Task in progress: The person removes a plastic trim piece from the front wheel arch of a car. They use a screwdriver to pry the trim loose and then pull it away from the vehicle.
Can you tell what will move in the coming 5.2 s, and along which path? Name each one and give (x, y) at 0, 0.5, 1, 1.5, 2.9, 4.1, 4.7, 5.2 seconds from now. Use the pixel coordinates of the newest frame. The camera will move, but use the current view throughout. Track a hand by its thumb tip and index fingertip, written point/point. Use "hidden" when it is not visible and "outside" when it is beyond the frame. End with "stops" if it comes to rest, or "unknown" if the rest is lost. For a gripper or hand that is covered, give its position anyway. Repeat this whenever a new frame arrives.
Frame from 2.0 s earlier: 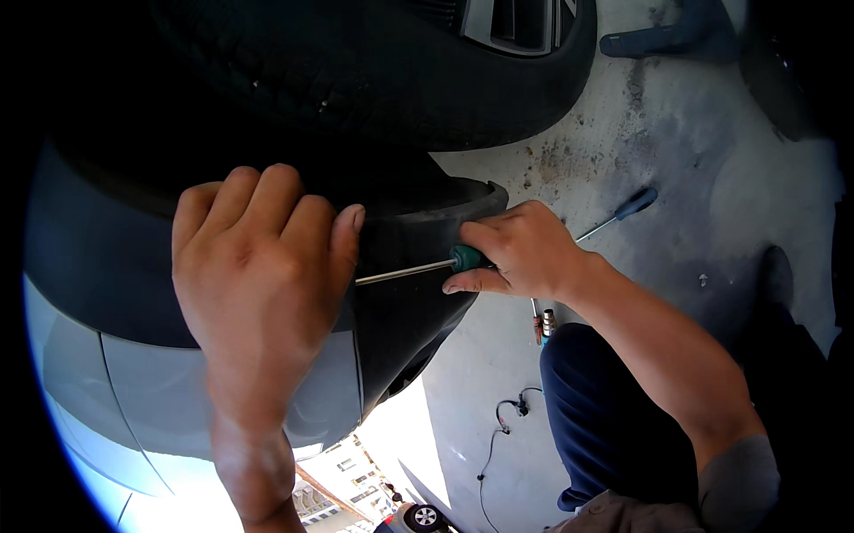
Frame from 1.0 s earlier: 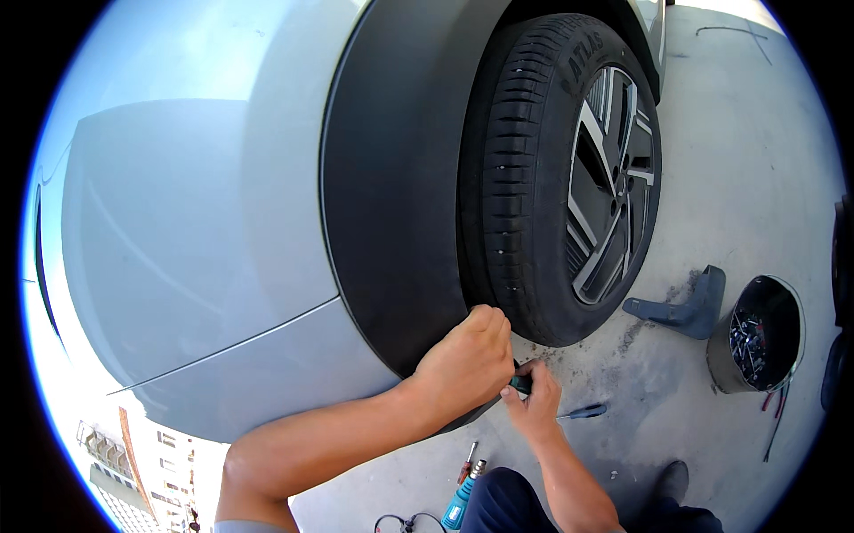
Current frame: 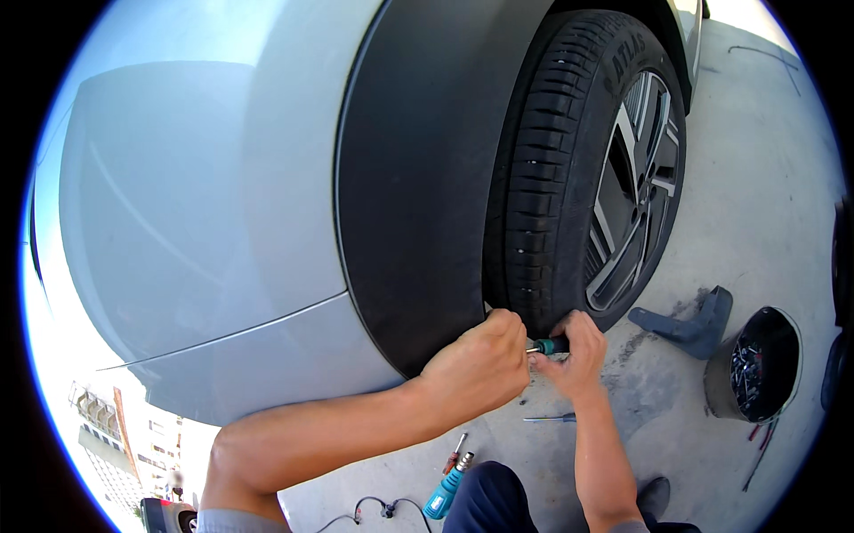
green and black handled screwdriver: (543, 346) (550, 371) (530, 369) (511, 367) hidden (516, 400) (527, 394) (516, 408)
black plastic wheel arch trim: (414, 180) (401, 207) (408, 300) (428, 274) (485, 331) (490, 315) (495, 312) (497, 310)
left hand: (497, 359)/(486, 357) (511, 360)/(502, 363) (506, 356)/(506, 354) (474, 443)/(465, 424) (474, 414)/(464, 405) (478, 402)/(435, 389) (491, 402)/(443, 382) (492, 397)/(460, 385)
right hand: (522, 356)/(560, 339) (513, 371)/(541, 362) (511, 367)/(538, 353) (514, 368)/(530, 367) (526, 361)/(513, 373) (512, 384)/(510, 400) (525, 377)/(520, 398) (511, 395)/(514, 416)

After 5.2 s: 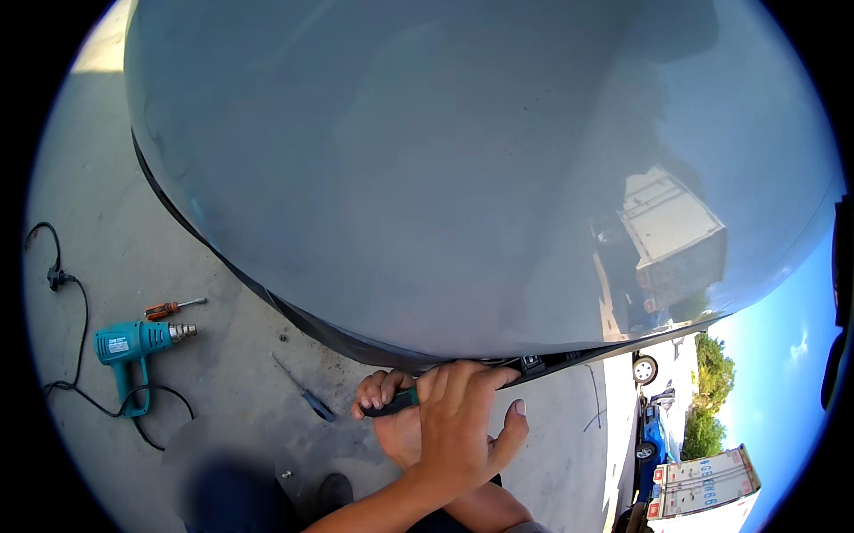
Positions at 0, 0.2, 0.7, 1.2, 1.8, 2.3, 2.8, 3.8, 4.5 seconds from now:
green and black handled screwdriver: (410, 397) (408, 398) (411, 400) (394, 445) (534, 423) (553, 400) (535, 399) (581, 394) (578, 394)
black plastic wheel arch trim: (574, 360) (580, 359) (572, 367) (563, 365) (577, 360) (580, 355) (609, 349) (600, 349) (615, 344)
left hand: (517, 406)/(510, 375) (518, 405)/(511, 377) (525, 414)/(514, 387) (515, 410)/(510, 377) (483, 400)/(495, 375) (490, 412)/(516, 371) (476, 400)/(507, 355) (521, 400)/(509, 364) (550, 411)/(540, 357)
right hand: (424, 385)/(391, 399) (429, 380)/(399, 394) (420, 379)/(393, 399) (403, 429)/(378, 451) (533, 412)/(508, 409) (552, 387)/(528, 370) (556, 381)/(532, 354) (585, 382)/(555, 354) (581, 380)/(550, 356)

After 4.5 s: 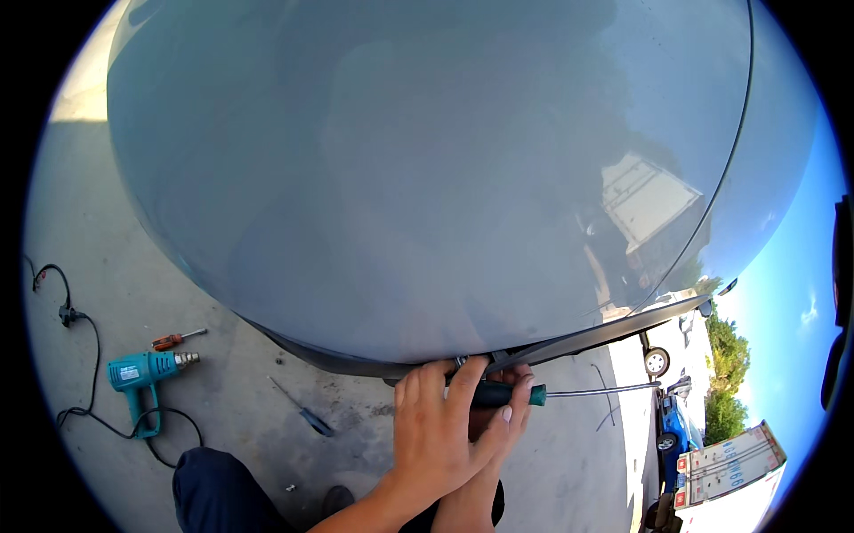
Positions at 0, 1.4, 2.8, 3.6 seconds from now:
green and black handled screwdriver: (538, 394) (544, 387) hidden (612, 513)
black plastic wheel arch trim: (574, 342) (588, 340) (550, 374) (535, 367)
left hand: (499, 411)/(478, 360) (481, 400)/(475, 366) (492, 419)/(495, 376) (496, 417)/(504, 372)
right hand: (537, 381)/(509, 360) (540, 376)/(517, 360) (555, 382)/(530, 365) outside/(690, 508)

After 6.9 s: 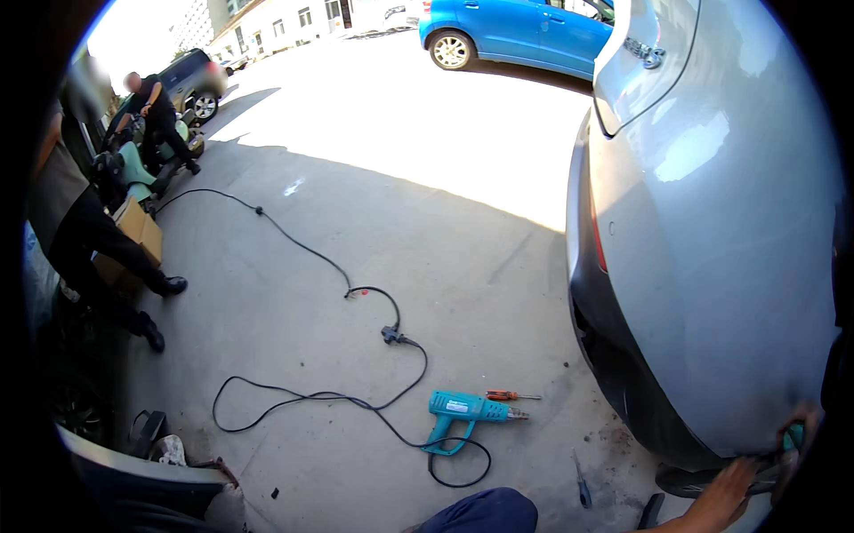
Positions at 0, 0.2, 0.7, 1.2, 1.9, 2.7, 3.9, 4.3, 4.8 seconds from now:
green and black handled screwdriver: (793, 436) (774, 458) hidden hidden (786, 441) (789, 446) hidden (787, 445) (781, 435)
black plastic wheel arch trim: (765, 464) (769, 431) (769, 455) (777, 451) (780, 450) (781, 450) (758, 468) stops
left hand: (742, 493)/(755, 456) (741, 475)/(746, 444) (746, 490)/(753, 462) (746, 491)/(765, 456) (748, 488)/(768, 456) (748, 501)/(763, 459) unknown
right hand: (779, 457)/(784, 424) (760, 495)/(770, 440) unknown

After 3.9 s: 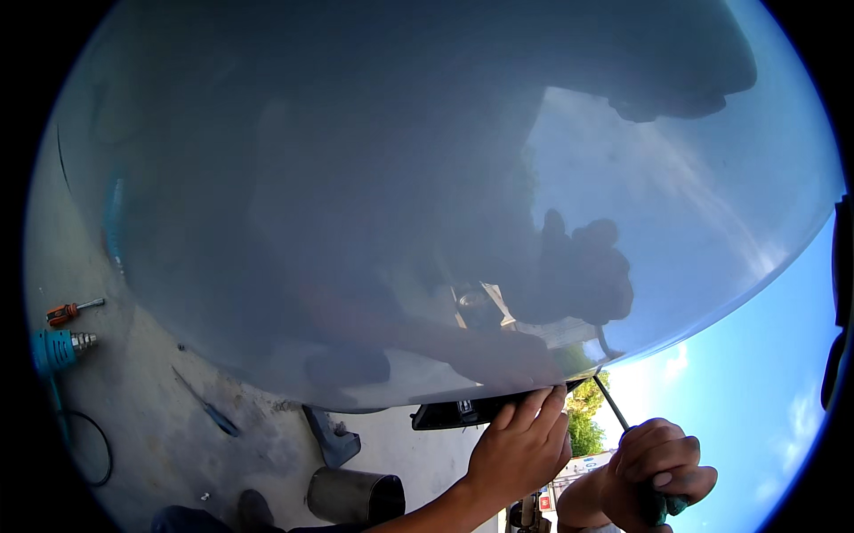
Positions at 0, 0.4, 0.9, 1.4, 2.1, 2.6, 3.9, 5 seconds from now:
green and black handled screwdriver: (626, 429) (604, 423) (592, 412) (604, 471) (542, 500) (513, 477) (551, 425) (593, 398)
black plastic wheel arch trim: (491, 408) (498, 410) (498, 408) (497, 406) (494, 407) (477, 413) (467, 403) (455, 413)
left hand: (561, 433)/(553, 426) (564, 434)/(554, 425) (561, 433)/(554, 417) (561, 433)/(555, 415) (560, 445)/(567, 408) (505, 404)/(516, 392) (529, 444)/(528, 429) (542, 451)/(538, 423)
right hand: outside/(668, 477) (613, 531)/(637, 473) outside/(634, 440) (568, 478)/(593, 455) (509, 497)/(520, 481) (495, 458)/(508, 448) (448, 527)/(482, 492) (506, 447)/(530, 423)

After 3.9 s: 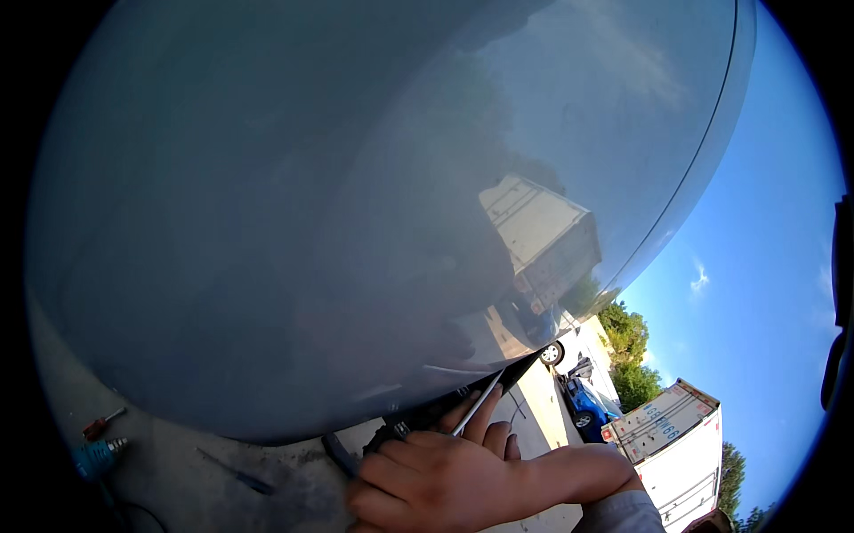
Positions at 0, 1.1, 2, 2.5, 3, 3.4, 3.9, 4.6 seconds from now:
green and black handled screwdriver: (460, 428) (505, 391) (623, 479) (490, 420) (452, 432) (618, 393) (660, 346) (623, 354)
black plastic wheel arch trim: (434, 412) (401, 427) (495, 379) (525, 359) (512, 356) (499, 381) (511, 363) (426, 398)
left hand: (509, 436)/(506, 422) (507, 445)/(494, 419) (498, 437)/(498, 431) (460, 446)/(457, 434) (436, 424)/(424, 397) (465, 419)/(458, 401) (511, 385)/(504, 361) (502, 381)/(500, 356)
right hand: (370, 532)/(387, 500) (416, 455)/(417, 432) outside/(702, 526) (477, 423)/(477, 388) (451, 449)/(453, 410) (672, 381)/(665, 368) (748, 375)/(743, 321) (732, 424)/(719, 357)

